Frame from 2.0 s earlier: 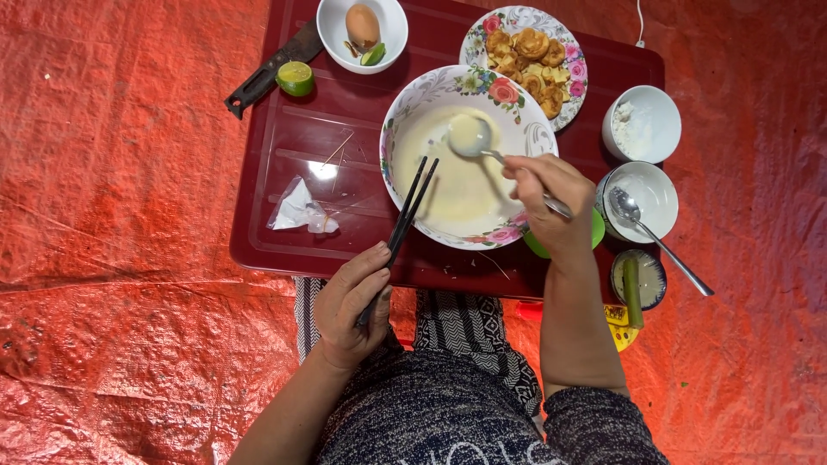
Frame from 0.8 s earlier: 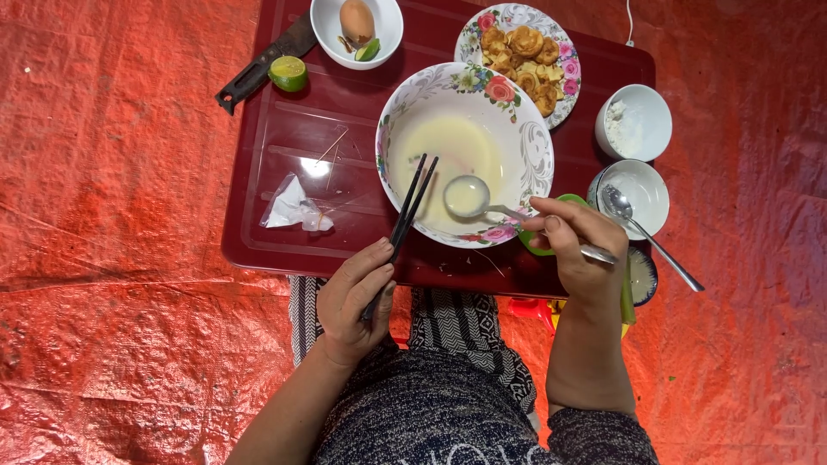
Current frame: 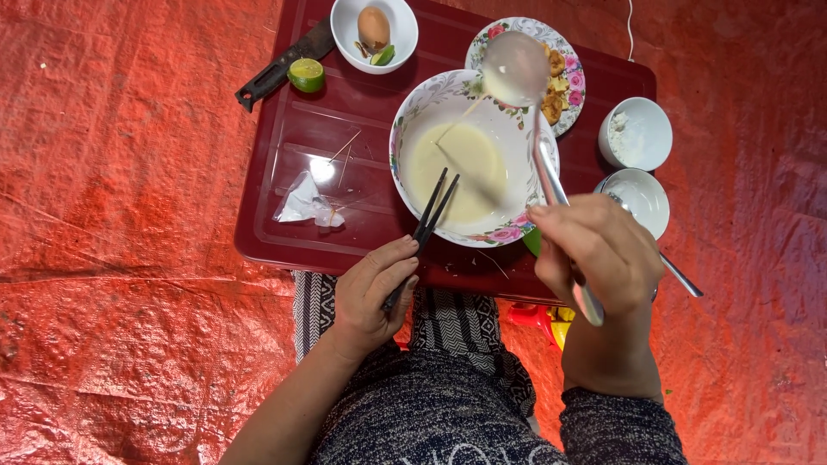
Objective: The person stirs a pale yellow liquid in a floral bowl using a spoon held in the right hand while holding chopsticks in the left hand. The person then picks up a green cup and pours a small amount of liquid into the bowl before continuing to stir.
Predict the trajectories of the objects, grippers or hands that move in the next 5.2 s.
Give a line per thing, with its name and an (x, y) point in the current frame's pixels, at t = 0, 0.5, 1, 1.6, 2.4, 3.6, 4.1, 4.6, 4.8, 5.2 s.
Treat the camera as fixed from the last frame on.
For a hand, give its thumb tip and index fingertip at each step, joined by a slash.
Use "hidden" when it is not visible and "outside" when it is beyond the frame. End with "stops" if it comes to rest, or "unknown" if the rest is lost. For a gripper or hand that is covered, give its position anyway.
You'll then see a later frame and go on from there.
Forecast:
metal ladle: (548, 174) (514, 176) (528, 183) (466, 202) (502, 247) (476, 230) (529, 197) (472, 218) (473, 177) (523, 226)
pair of black chopsticks: (421, 236) (423, 230) (422, 228) (409, 219) (416, 244) (409, 232) (407, 231) (410, 230) (406, 230) (404, 233)
left hand: (416, 273)/(418, 260) (416, 269)/(417, 258) (418, 266)/(421, 257) (414, 256)/(415, 245) (423, 278)/(422, 266) (414, 266)/(414, 255) stops
right hand: (546, 226)/(533, 215) (520, 198)/(514, 186) (537, 180)/(527, 173) (484, 216)/(472, 205) (531, 256)/(512, 243) (498, 241)/(483, 231) (553, 199)/(538, 192) (488, 230)/(475, 219) (492, 191)/(480, 180) (551, 223)/(533, 212)

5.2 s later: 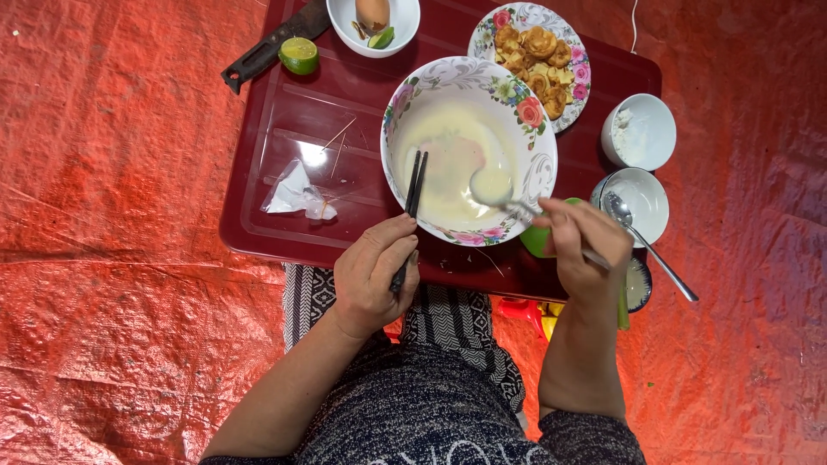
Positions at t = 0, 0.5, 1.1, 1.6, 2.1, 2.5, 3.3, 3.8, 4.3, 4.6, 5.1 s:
metal ladle: (530, 216) (487, 180) (517, 237) (452, 226) (496, 182) (488, 242) (508, 229) (450, 194) (498, 178) (526, 181) (464, 172)
pair of black chopsticks: (408, 220) (400, 213) (405, 215) (380, 213) (379, 219) (390, 222) (376, 219) (370, 228) (387, 241) (400, 249) (399, 249)
large floral bowl: (469, 151) (469, 151) (469, 153) (441, 164) (440, 163) (442, 162) (440, 164) (442, 164) (438, 159) stops
left hand: (416, 249)/(417, 238) (404, 246)/(407, 236) (412, 243)/(414, 235) (386, 241)/(385, 232) (385, 249)/(384, 240) (393, 252)/(392, 241) (382, 252)/(382, 240) (371, 264)/(374, 251) (388, 276)/(389, 265) (401, 285)/(405, 272) (401, 285)/(403, 274)
right hand: (559, 213)/(540, 202) (506, 195)/(493, 184) (545, 238)/(524, 228) (472, 239)/(455, 229) (502, 193)/(496, 181) (516, 251)/(499, 240) (531, 230)/(512, 217) (461, 213)/(452, 200) (510, 215)/(508, 194) (532, 260)/(529, 240) (467, 209)/(440, 197)

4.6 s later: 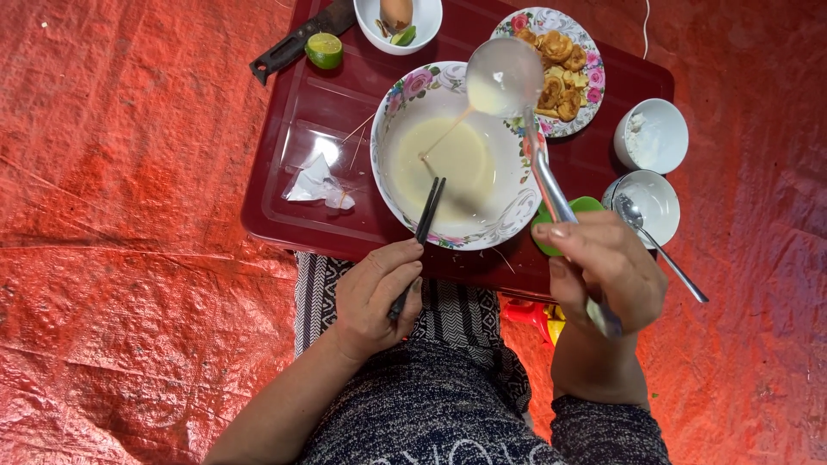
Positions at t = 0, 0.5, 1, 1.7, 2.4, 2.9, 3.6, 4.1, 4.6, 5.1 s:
metal ladle: (545, 178) (482, 170) (440, 195) (445, 198) (449, 191) (490, 187) (504, 245) (504, 181) (487, 246) (509, 190)
pair of black chopsticks: (419, 242) (418, 242) (419, 239) (426, 237) (429, 238) (420, 237) (418, 241) (415, 208) (404, 235) (430, 196)
left hand: (419, 277)/(422, 265) (418, 277)/(421, 266) (417, 273)/(420, 263) (425, 275)/(427, 266) (427, 278)/(429, 265) (418, 273)/(421, 261) (419, 278)/(422, 267) (420, 239)/(422, 228) (408, 271)/(410, 258) (432, 223)/(435, 215)
right hand: (548, 255)/(546, 236) (483, 206)/(458, 194) (464, 234)/(443, 223) (463, 241)/(441, 230) (462, 237)/(446, 226) (515, 195)/(509, 198) (523, 247)/(522, 251) (514, 192)/(521, 195) (507, 257)/(508, 262) (525, 191)/(529, 198)

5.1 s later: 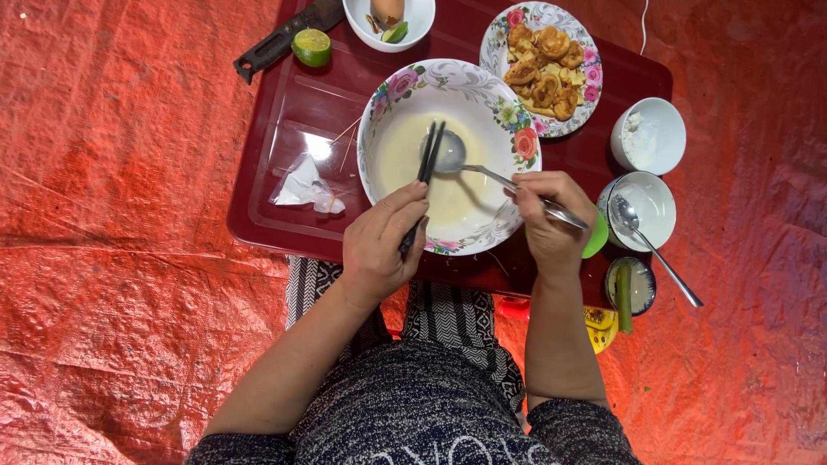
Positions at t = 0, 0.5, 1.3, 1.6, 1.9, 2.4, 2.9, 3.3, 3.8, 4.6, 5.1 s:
metal ladle: (501, 181) (469, 242) (519, 227) (465, 238) (463, 183) (507, 231) (514, 207) (576, 190) (526, 200) (486, 226) (543, 190)
pair of black chopsticks: (421, 187) (395, 241) (407, 230) (384, 225) (395, 186) (402, 228) (370, 222) (376, 231) (378, 230) (385, 225) (378, 229)
left hand: (423, 215)/(426, 207) (396, 275)/(398, 267) (407, 263)/(411, 251) (388, 259)/(388, 247) (399, 217)/(401, 206) (397, 257)/(399, 247) (365, 258)/(369, 245) (370, 267)/(370, 252) (371, 263)/(373, 249) (378, 264)/(382, 250) (371, 267)/(372, 252)
right hand: (517, 183)/(521, 190) (483, 252)/(484, 267) (539, 231)/(536, 250) (477, 246)/(479, 261) (478, 194)/(481, 209) (528, 237)/(526, 258) (537, 245)/(545, 246) (607, 268)/(627, 258) (532, 248)/(533, 249) (513, 236)/(511, 234) (564, 221)/(573, 215)

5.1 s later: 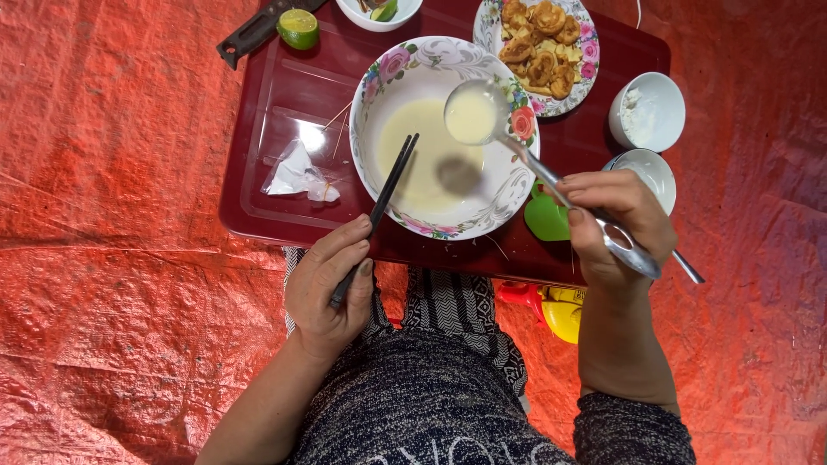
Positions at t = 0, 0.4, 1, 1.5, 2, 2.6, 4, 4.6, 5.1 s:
metal ladle: (543, 174) (596, 165) (480, 184) (480, 204) stops
green plastic cup: (552, 214) (552, 214) (552, 214) (552, 214) (568, 207) (588, 169) (571, 144) (570, 144) (560, 188)
right hand: (565, 206)/(574, 200) (614, 232)/(625, 235) (475, 230)/(484, 206) (556, 230)/(608, 206) (538, 222)/(626, 194) (549, 182)/(652, 150) (546, 159)/(615, 116) (545, 160)/(613, 115) (531, 202)/(606, 155)

